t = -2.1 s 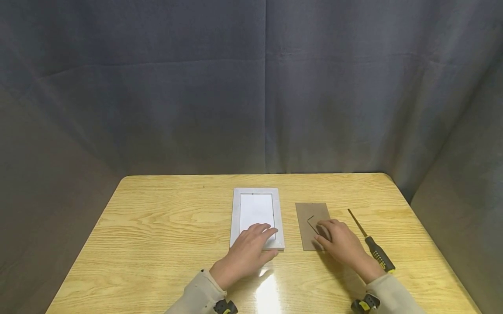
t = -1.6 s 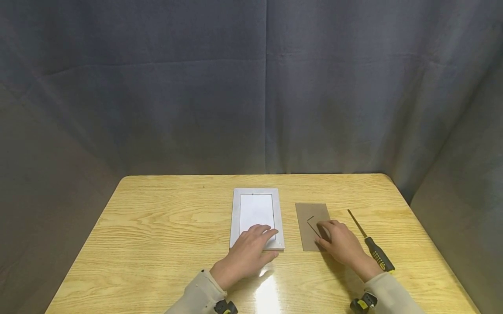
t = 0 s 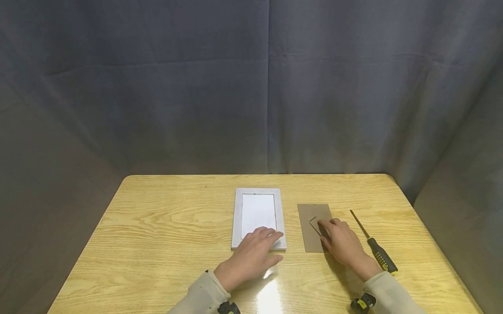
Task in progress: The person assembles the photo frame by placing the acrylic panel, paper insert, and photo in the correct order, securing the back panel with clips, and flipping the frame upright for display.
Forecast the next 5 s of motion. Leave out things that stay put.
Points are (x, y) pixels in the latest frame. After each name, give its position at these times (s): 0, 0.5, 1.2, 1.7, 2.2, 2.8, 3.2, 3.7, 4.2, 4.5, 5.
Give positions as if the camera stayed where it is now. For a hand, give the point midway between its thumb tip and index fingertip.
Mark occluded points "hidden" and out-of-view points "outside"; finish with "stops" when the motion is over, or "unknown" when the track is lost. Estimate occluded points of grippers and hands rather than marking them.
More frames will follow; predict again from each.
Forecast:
brown cardboard back panel with stand: (316, 227) (318, 224) (315, 219) (310, 219) (303, 222) (288, 225) (277, 224) (265, 221) (260, 219) stops
right hand: (317, 225) (320, 222) (317, 218) (313, 219) (305, 221) (291, 223) (281, 223) (271, 219) (266, 217) (264, 216) (263, 214)

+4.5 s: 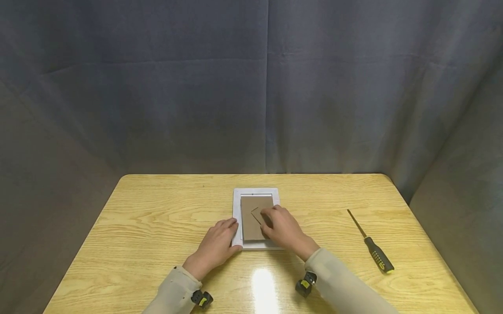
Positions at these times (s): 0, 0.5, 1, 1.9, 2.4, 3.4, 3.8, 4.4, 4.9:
right hand: (262, 215) (261, 213) (260, 213) (259, 216) (259, 217) (258, 217) (267, 214) (296, 214) (320, 221)

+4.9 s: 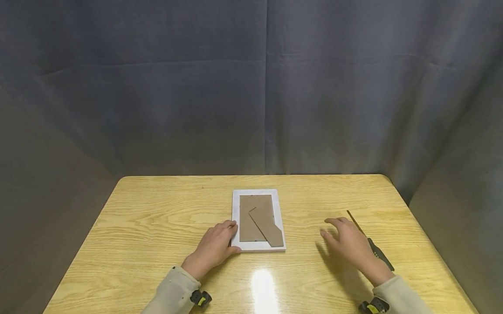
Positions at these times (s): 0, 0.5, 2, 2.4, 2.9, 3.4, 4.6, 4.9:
black and yellow screwdriver: (370, 242) (370, 242) (367, 244) (373, 245) (370, 236) (358, 237) (327, 233) (316, 233)
right hand: (320, 222) (343, 227) (372, 255) (374, 251) (364, 238) (350, 235) (317, 226) (307, 224)

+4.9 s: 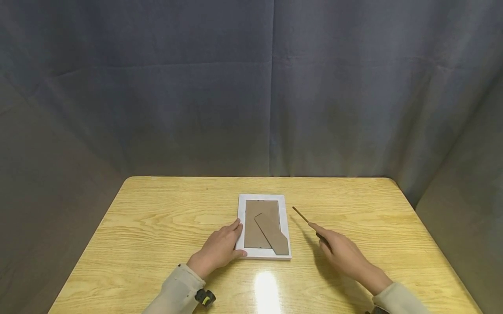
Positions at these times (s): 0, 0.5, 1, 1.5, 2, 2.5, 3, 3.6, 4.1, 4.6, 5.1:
black and yellow screwdriver: (321, 235) (304, 228) (292, 225) (285, 224) (281, 222) stops
right hand: (312, 226) (296, 220) (285, 217) (279, 216) (274, 213) stops

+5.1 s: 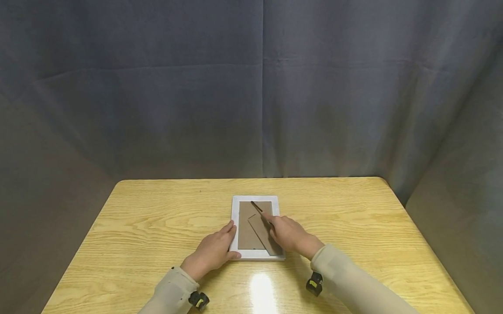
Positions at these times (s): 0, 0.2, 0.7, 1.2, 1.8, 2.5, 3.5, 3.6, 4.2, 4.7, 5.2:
black and yellow screwdriver: (273, 223) (273, 223) (273, 224) (272, 225) (273, 223) (267, 221) (264, 229) stops
right hand: (267, 216) (267, 217) (266, 217) (266, 218) (268, 217) (263, 216) (260, 223) stops

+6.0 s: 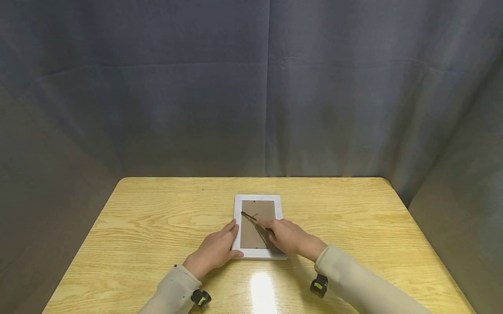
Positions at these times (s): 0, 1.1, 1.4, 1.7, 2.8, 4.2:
black and yellow screwdriver: (269, 229) (268, 229) (268, 229) (268, 229) (281, 231) (308, 242)
right hand: (264, 223) (264, 224) (264, 224) (264, 224) (275, 222) (299, 233)

